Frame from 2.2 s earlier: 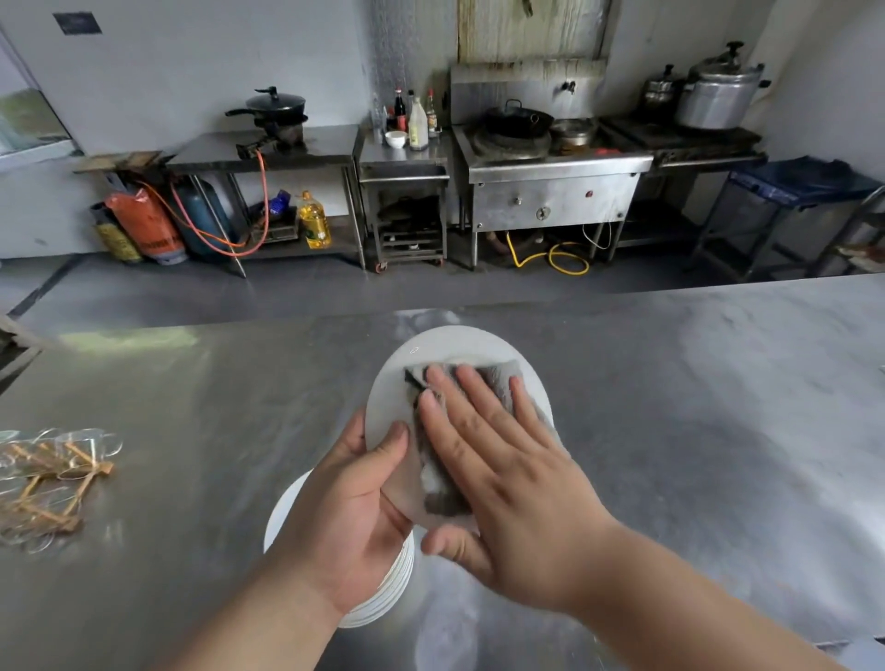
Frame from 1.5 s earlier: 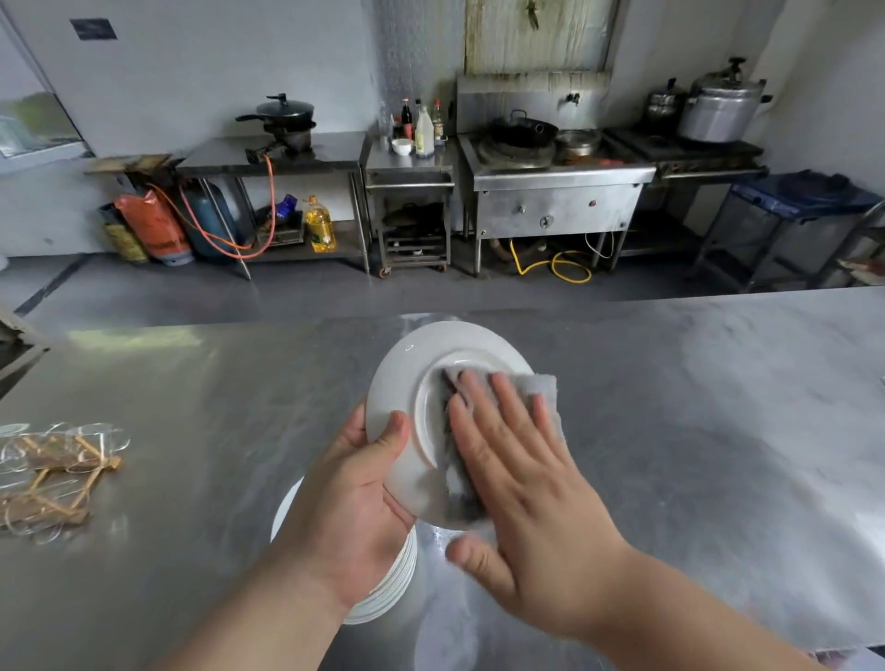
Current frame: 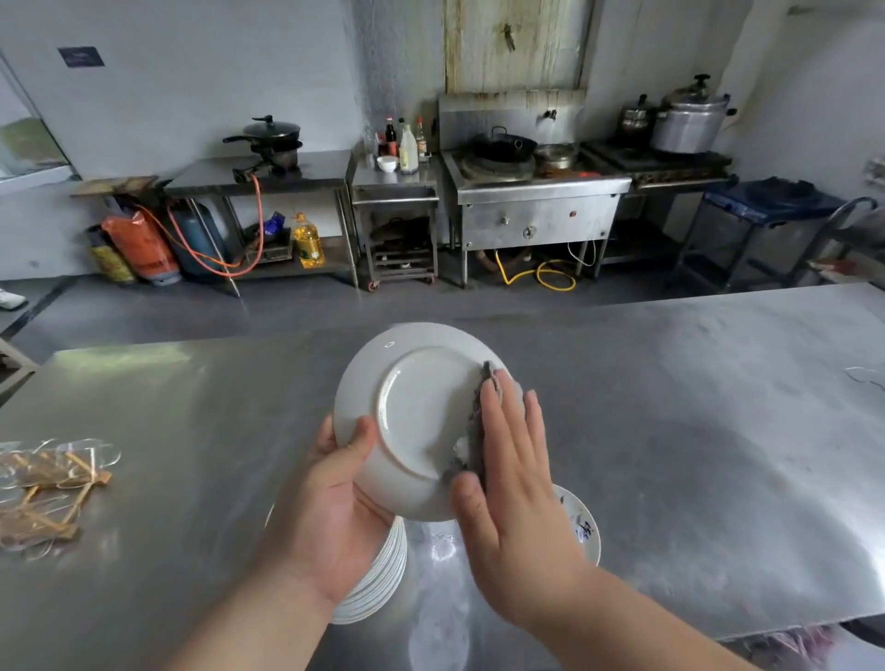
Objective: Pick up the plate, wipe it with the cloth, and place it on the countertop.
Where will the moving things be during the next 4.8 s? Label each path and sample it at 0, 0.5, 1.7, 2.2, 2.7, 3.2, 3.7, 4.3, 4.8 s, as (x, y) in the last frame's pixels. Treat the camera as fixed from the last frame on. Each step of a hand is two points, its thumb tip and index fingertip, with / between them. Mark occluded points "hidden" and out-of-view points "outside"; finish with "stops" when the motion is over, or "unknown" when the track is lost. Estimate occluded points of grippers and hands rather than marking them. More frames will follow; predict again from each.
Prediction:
white plate with calligraphy: (429, 421) (440, 420) (440, 424) (438, 392) (476, 396) (551, 529) (576, 534) (550, 536) (547, 530)
gray cloth: (477, 422) (506, 404) (505, 385) (503, 373) (538, 378) (661, 576) (663, 562) (601, 533) (609, 533)
left hand: (373, 418)/(392, 388) (426, 442)/(433, 394) (374, 408)/(421, 397) (401, 399)/(435, 383) (446, 405)/(482, 389) (501, 497)/(499, 522) (510, 502)/(508, 512) (496, 514)/(491, 519) (494, 509)/(484, 519)
right hand: (465, 460)/(489, 383) (513, 412)/(521, 355) (527, 355)/(494, 331) (494, 395)/(519, 332) (537, 403)/(529, 354) (603, 510)/(624, 552) (621, 523)/(623, 512) (592, 528)/(597, 519) (590, 523)/(605, 526)

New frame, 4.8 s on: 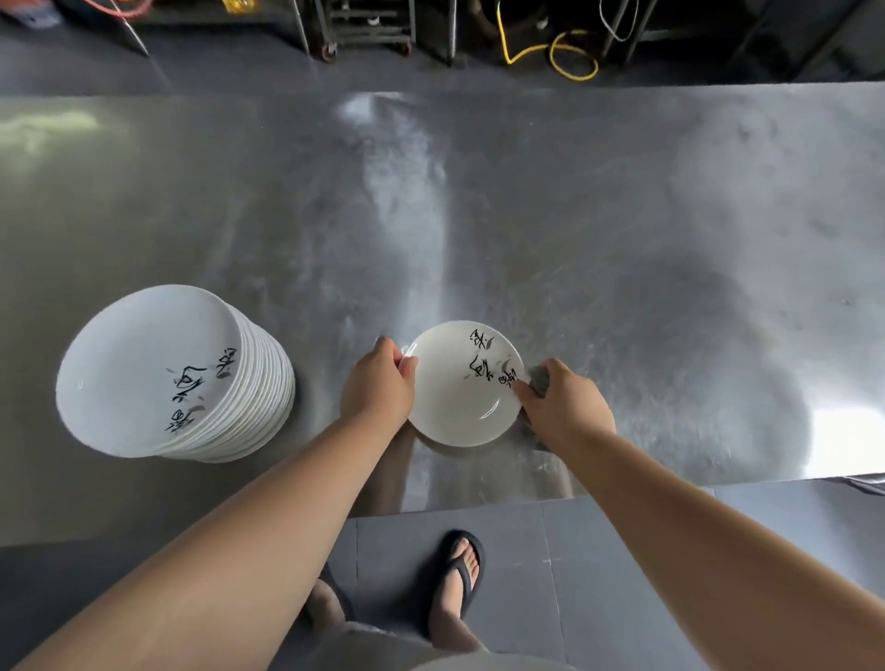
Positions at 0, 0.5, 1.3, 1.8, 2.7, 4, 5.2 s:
white plate with calligraphy: (463, 383) (432, 413) stops
white plate with calligraphy: (148, 371) (148, 371) (151, 371) (68, 295) outside outside outside
gray cloth: (536, 392) (395, 351) (241, 371) (199, 328) outside outside hidden
left hand: (407, 355)/(393, 365) (273, 298)/(260, 313) (71, 367)/(48, 395) outside outside outside outside
right hand: (516, 379)/(534, 382) (377, 339)/(386, 340) (229, 367)/(236, 363) (195, 301)/(173, 295) outside outside unknown

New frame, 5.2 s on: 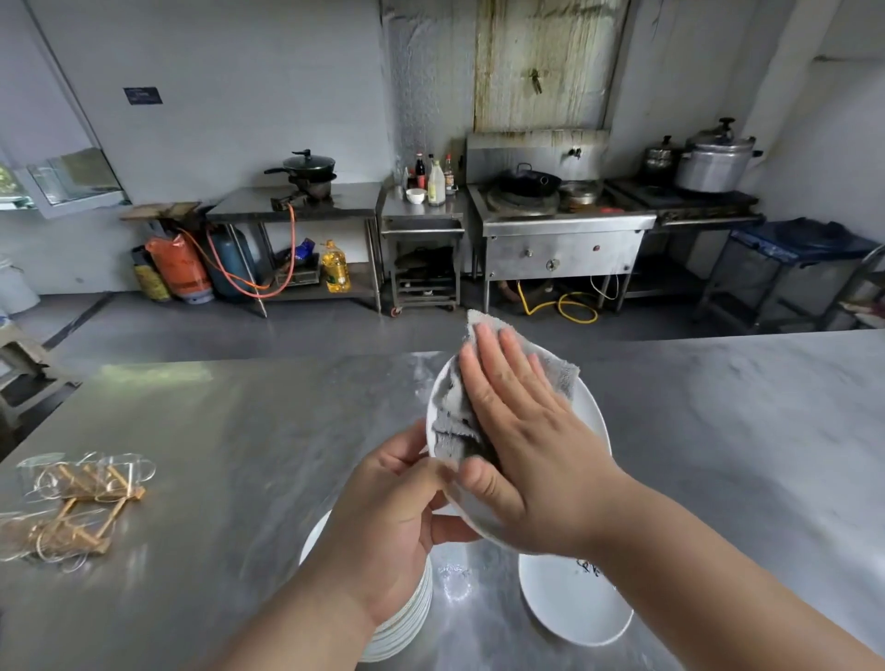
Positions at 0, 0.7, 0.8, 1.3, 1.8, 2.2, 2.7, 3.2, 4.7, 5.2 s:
white plate with calligraphy: (517, 450) (490, 431) (474, 428) (468, 413) (460, 421) (514, 461) (518, 482) (478, 432) (479, 436) (479, 425)
gray cloth: (491, 390) (460, 492) (474, 492) (506, 477) (508, 448) (493, 419) (497, 423) (520, 441) (574, 433) (521, 452)
left hand: (464, 471)/(479, 426) (429, 440)/(462, 438) (418, 447)/(441, 434) (427, 455)/(435, 409) (415, 459)/(432, 415) (457, 498)/(479, 464) (456, 498)/(484, 471) (434, 463)/(450, 420) (376, 381)/(418, 396) (431, 408)/(465, 395)
right hand: (456, 455)/(467, 351) (440, 595)/(419, 445) (457, 593)/(437, 469) (465, 562)/(471, 453) (467, 522)/(492, 423) (432, 503)/(446, 395) (450, 493)/(450, 397) (480, 502)/(505, 412) (589, 402)/(545, 388) (455, 504)/(458, 414)

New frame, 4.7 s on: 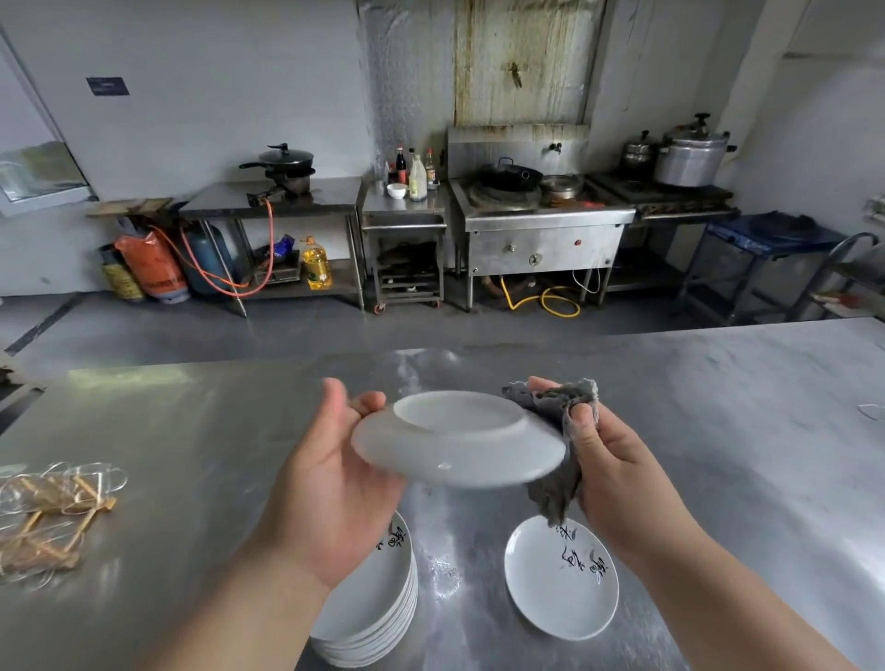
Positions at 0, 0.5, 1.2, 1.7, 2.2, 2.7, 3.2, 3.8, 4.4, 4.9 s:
white plate with calligraphy: (459, 439) (459, 427) (443, 422) (480, 461) (465, 449) (455, 408) (498, 468) (476, 393) (514, 409) (579, 433)
gray cloth: (556, 433) (501, 455) (507, 402) (486, 380) (496, 397) (521, 415) (540, 419) (535, 409) (575, 453) (623, 480)
left hand: (350, 384)/(396, 398) (408, 411)/(444, 396) (397, 405)/(437, 381) (434, 428)/(465, 401) (424, 440)/(458, 405) (411, 410)/(446, 383) (436, 433)/(474, 417) (436, 402)/(466, 374) (460, 401)/(516, 400) (531, 427)/(581, 428)
right hand: (570, 401)/(526, 387) (433, 512)/(436, 417) (436, 474)/(459, 353) (442, 419)/(436, 336) (496, 394)/(485, 328) (530, 409)/(538, 343) (514, 379)/(500, 346) (526, 396)/(556, 337) (504, 479)/(544, 397) (556, 528)/(534, 443)

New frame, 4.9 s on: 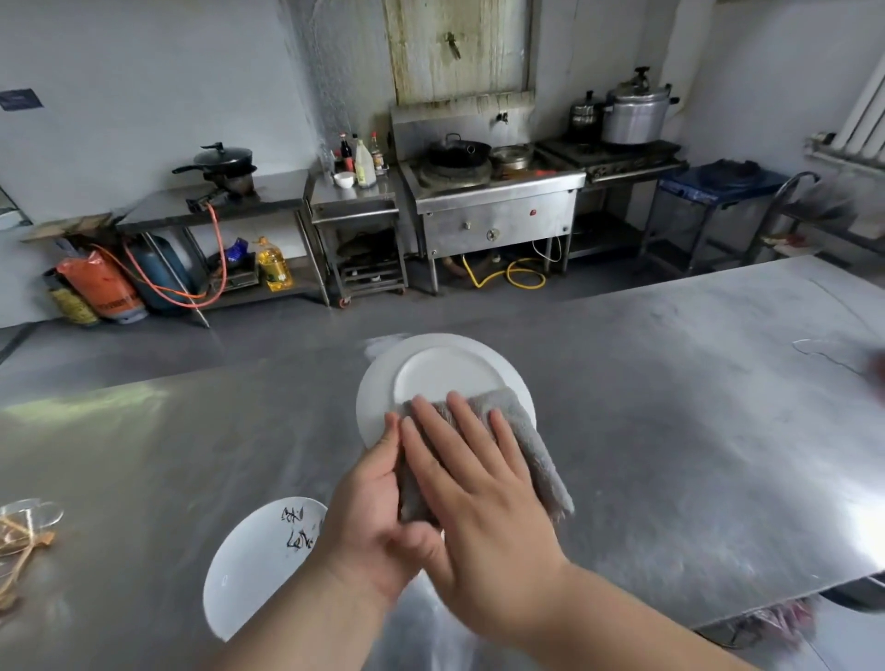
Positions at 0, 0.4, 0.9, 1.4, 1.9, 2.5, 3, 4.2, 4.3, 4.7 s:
white plate with calligraphy: (445, 411) (516, 514) (537, 526) (512, 534) (505, 528) (468, 543) stops
white plate with calligraphy: (274, 567) (274, 567) (274, 567) (274, 567) (274, 567) (274, 567) (264, 570) (249, 448) (260, 450) (272, 433)
gray cloth: (480, 454) (596, 551) (622, 572) (583, 573) (563, 540) (443, 535) (341, 563) (272, 455) (281, 454) (282, 464)
left hand: (401, 411)/(455, 405) (458, 499)/(485, 498) (477, 530)/(464, 561) (458, 543)/(446, 528) (460, 535)/(440, 531) (329, 504)/(318, 510) (214, 566)/(196, 593) (208, 482)/(230, 433) (219, 483)/(241, 430) (236, 483)/(256, 424)
right hand: (399, 513)/(400, 427) (549, 480)/(557, 500) (578, 486)/(582, 545) (555, 538)/(550, 521) (548, 535)/(546, 515) (413, 502)/(416, 498) (330, 545)/(330, 535) (200, 554)/(268, 437) (225, 543)/(280, 425) (271, 556)/(283, 429)

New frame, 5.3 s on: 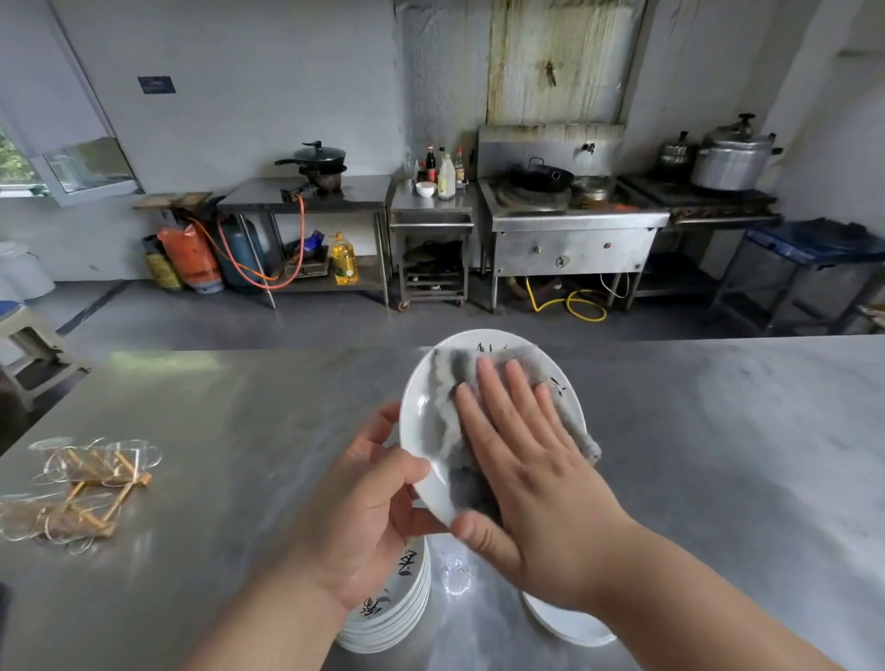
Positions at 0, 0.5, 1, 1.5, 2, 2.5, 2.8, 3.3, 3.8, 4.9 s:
white plate with calligraphy: (492, 430) (463, 391) (454, 401) (489, 462) (504, 473) (483, 422) (495, 409) (494, 399) (484, 392) (489, 424)
gray cloth: (501, 426) (486, 460) (472, 471) (492, 413) (480, 422) (462, 519) (503, 465) (525, 451) (507, 472) (546, 463)
left hand: (433, 477)/(443, 414) (412, 442)/(418, 382) (403, 451)/(416, 386) (428, 494)/(457, 435) (443, 513)/(472, 449) (425, 420)/(485, 453) (441, 432)/(461, 415) (449, 434)/(466, 405) (445, 427)/(458, 399) (430, 439)/(451, 412)
right hand: (446, 515)/(460, 392) (427, 578)/(446, 434) (447, 583)/(448, 457) (456, 504)/(458, 384) (468, 512)/(452, 407) (438, 630)/(413, 497) (461, 566)/(466, 441) (464, 515)/(484, 417) (459, 546)/(476, 440) (565, 423)/(559, 401)

